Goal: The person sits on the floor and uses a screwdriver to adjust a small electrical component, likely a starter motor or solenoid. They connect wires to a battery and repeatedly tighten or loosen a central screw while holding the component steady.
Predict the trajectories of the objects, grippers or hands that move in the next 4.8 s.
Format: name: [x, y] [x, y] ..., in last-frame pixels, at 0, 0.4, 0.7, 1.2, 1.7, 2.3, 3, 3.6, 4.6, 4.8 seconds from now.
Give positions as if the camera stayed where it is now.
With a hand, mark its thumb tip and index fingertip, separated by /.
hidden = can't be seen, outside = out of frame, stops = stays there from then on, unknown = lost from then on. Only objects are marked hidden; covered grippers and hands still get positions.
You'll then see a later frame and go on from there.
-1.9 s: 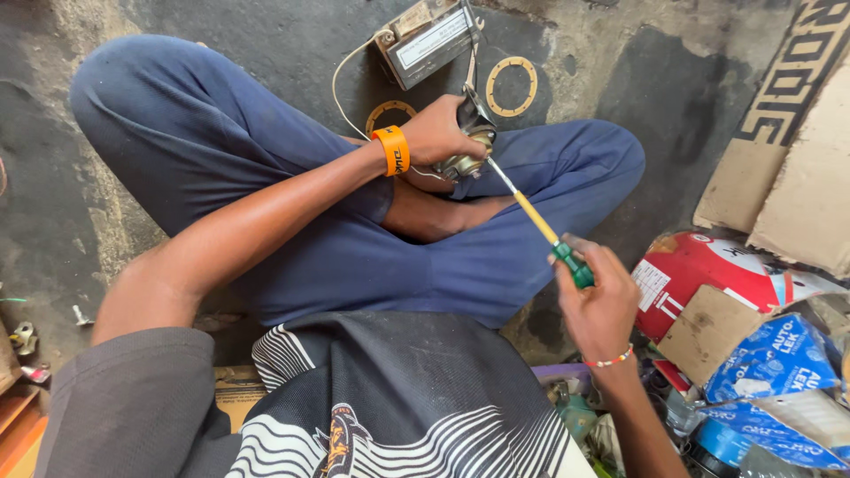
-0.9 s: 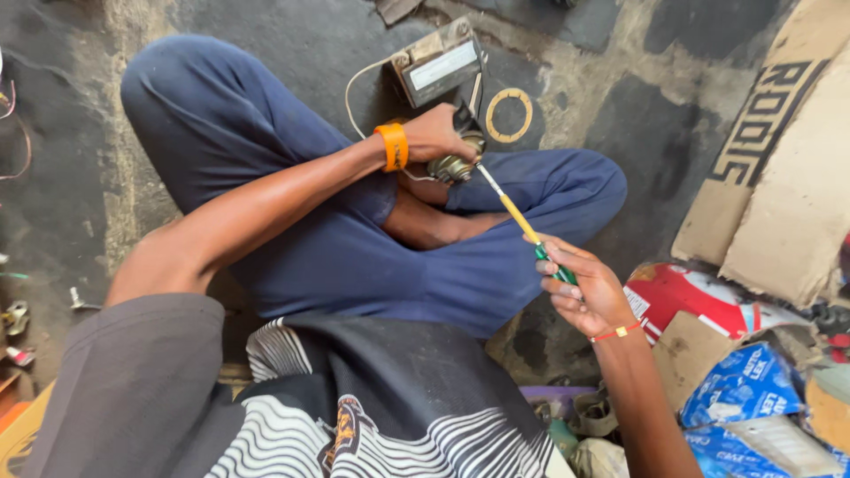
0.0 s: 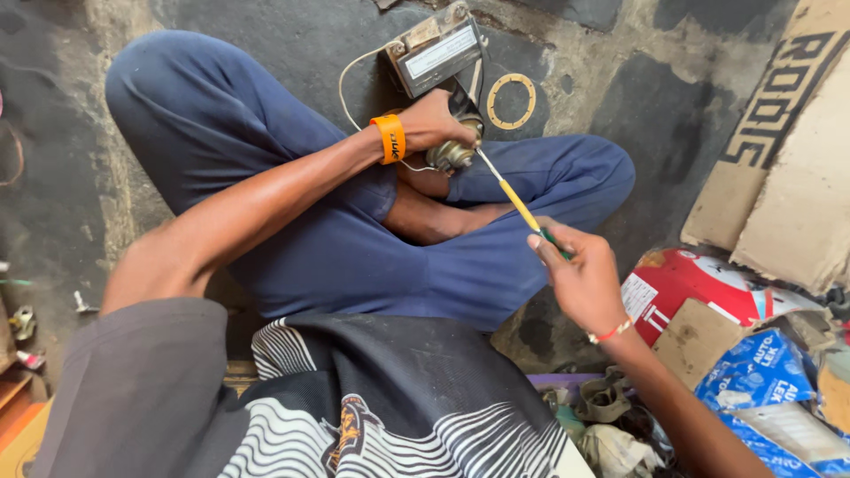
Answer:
left hand: [472, 144]/[458, 116] [475, 142]/[464, 119] [477, 144]/[464, 120] [473, 144]/[460, 123] [480, 149]/[475, 120] [476, 148]/[460, 127] stops
right hand: [532, 242]/[528, 225] [526, 252]/[525, 235] [550, 244]/[564, 218] [539, 241]/[542, 223] [539, 250]/[546, 238] [537, 240]/[533, 228] [541, 240]/[554, 222] [533, 246]/[539, 221] [530, 246]/[537, 223] [531, 244]/[533, 224]

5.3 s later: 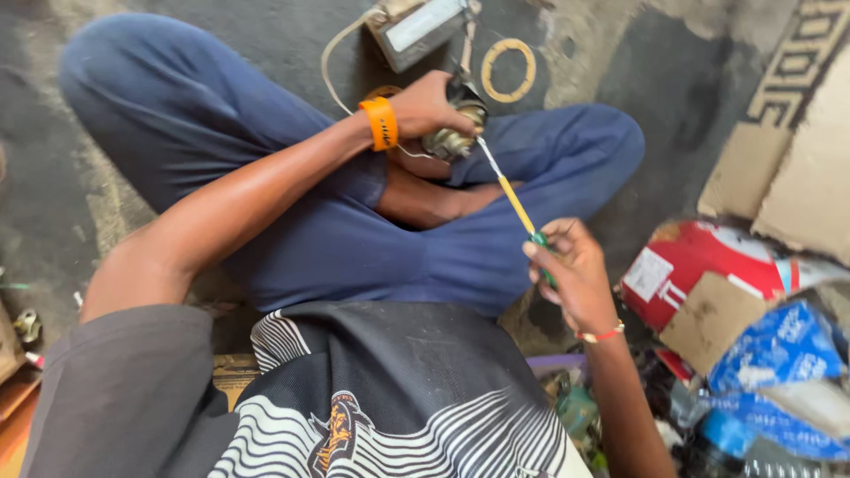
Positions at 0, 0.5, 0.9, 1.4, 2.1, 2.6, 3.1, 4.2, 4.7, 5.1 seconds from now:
screwdriver with green handle and yellow shaft: [519, 210] [530, 191] [525, 208] [528, 210] [523, 212] [530, 208] [531, 120] [526, 67] [535, 76] [437, 138]
brass and black electric horn: [456, 123] [460, 119] [460, 122] [465, 123] [463, 124] [471, 124] [458, 88] [429, 28] [414, 3] outside
white wire: [325, 73] [325, 73] [325, 73] [325, 73] [325, 73] [325, 73] [325, 73] [325, 73] [325, 73] [357, 153]
left hand: [474, 131]/[469, 101] [474, 122]/[465, 99] [476, 128]/[471, 103] [481, 136]/[480, 113] [483, 133]/[477, 100] [485, 132]/[481, 98] [473, 83]/[479, 43] [440, 5]/outside outside outside
right hand: [535, 242]/[537, 234] [538, 232]/[548, 207] [553, 232]/[526, 226] [555, 242]/[532, 232] [529, 246]/[534, 215] [563, 251]/[540, 232] [519, 142]/[490, 151] [509, 54]/[487, 103] [508, 77]/[474, 68] [396, 146]/[386, 150]

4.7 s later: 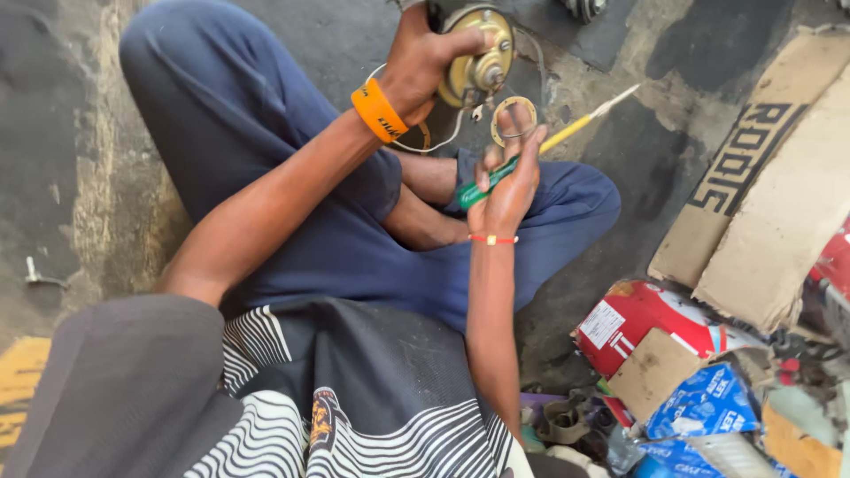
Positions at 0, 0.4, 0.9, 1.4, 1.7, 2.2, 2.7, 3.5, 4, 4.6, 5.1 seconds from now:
screwdriver with green handle and yellow shaft: [559, 137] [468, 172] [521, 231] [583, 182] [509, 174] [459, 163] [503, 124] [498, 108] [490, 104] stops
brass and black electric horn: [473, 56] [461, 34] [467, 39] [465, 52] [446, 18] [441, 17] [443, 16] [452, 20] stops
white wire: [428, 149] [389, 172] [399, 180] [399, 180] [399, 180] [388, 142] [399, 126] [415, 150] stops
left hand: [486, 43]/[489, 22] [467, 15]/[457, 5] [472, 17]/[472, 4] [480, 41]/[473, 26] [459, 0]/outside outside outside [473, 10]/[461, 1] stops
right hand: [537, 132]/[507, 120] [431, 173]/[418, 174] [499, 244]/[503, 228] [534, 225]/[548, 208] [465, 200]/[480, 200] [419, 160]/[423, 153] [448, 130]/[453, 118] [467, 110]/[467, 107] stops

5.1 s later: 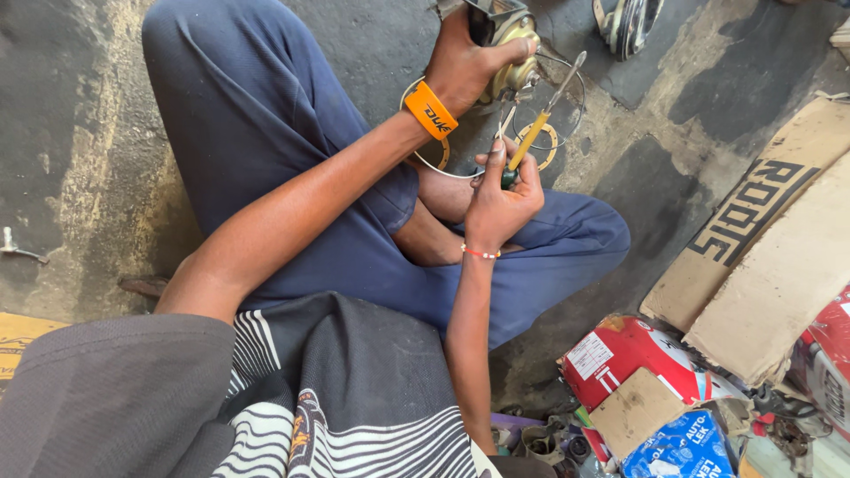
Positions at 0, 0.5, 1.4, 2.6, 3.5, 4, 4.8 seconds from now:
screwdriver with green handle and yellow shaft: [529, 141] [531, 147] [519, 141] [555, 174] [594, 154] [586, 153] [573, 180]
brass and black electric horn: [506, 49] [505, 49] [504, 53] [508, 66] [514, 66] [520, 60] [528, 66]
white wire: [441, 171] [442, 171] [439, 167] [416, 147] stops
left hand: [531, 43]/[517, 28] [531, 45]/[517, 28] [530, 44]/[514, 28] [528, 69]/[520, 46] [534, 81]/[525, 39] [535, 81]/[525, 56] [534, 87]/[520, 53]
right hand: [500, 142]/[498, 138] [503, 144]/[502, 138] [497, 147]/[498, 139] [557, 218]/[569, 191] [618, 209]/[614, 181] [605, 211]/[605, 173] [575, 222]/[583, 192]

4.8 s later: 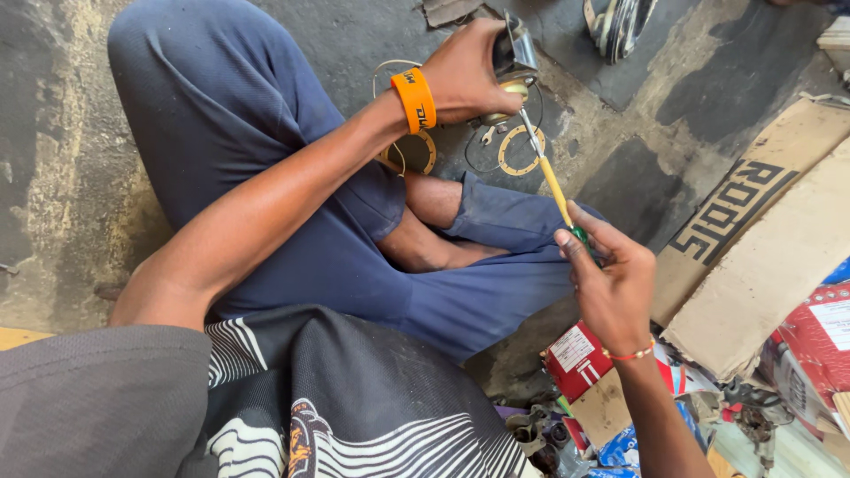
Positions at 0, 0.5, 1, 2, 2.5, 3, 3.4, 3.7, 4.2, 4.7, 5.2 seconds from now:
screwdriver with green handle and yellow shaft: [556, 194] [510, 185] [427, 162] [500, 125] [507, 125] [509, 123] [503, 124] [503, 133] [504, 151] [516, 127] [492, 106]
brass and black electric horn: [511, 74] [504, 62] [481, 54] [484, 59] stops
white wire: [397, 151] [397, 151] [390, 149] [411, 164] [414, 164] [416, 161] [414, 173] [409, 169] [401, 177] [422, 172] [417, 168]
left hand: [517, 96]/[503, 60] [523, 70]/[507, 53] [502, 24]/[504, 27] [508, 35]/[505, 41] stops
right hand: [559, 237]/[567, 205] [491, 224]/[489, 220] [400, 185]/[401, 173] [466, 125]/[471, 115] [468, 125]/[472, 116] [471, 123]/[476, 113] [468, 138]/[476, 109] [456, 148]/[463, 129] [447, 164]/[451, 150] [481, 137]/[484, 130] [475, 118]/[477, 107]

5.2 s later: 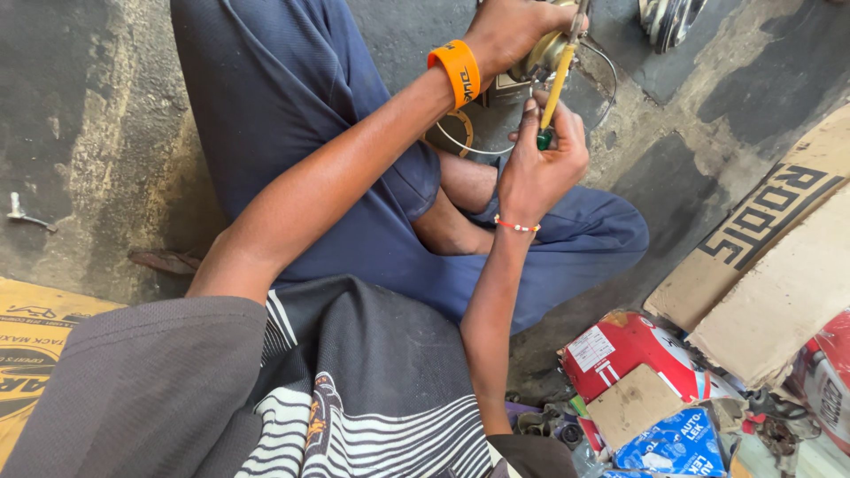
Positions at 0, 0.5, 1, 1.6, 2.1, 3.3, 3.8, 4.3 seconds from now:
screwdriver with green handle and yellow shaft: [555, 90] [556, 87] [553, 92] [553, 123] [558, 103] [590, 150] [597, 157] [630, 146]
white wire: [469, 149] [468, 148] [469, 152] [467, 154] [467, 152] [447, 137] stops
left hand: [579, 22]/[570, 30] [578, 22]/[570, 31] [579, 23]/[567, 30] [580, 23]/[570, 27] [580, 23]/[576, 28] [585, 29]/[573, 29] [582, 38]/[573, 23] [582, 47]/[568, 10]
right hand: [536, 102]/[539, 91] [535, 104]/[538, 93] [533, 105]/[536, 96] [525, 133]/[528, 125] [537, 107]/[542, 92] [543, 191]/[573, 148] [587, 205]/[613, 173] [638, 207]/[645, 163]

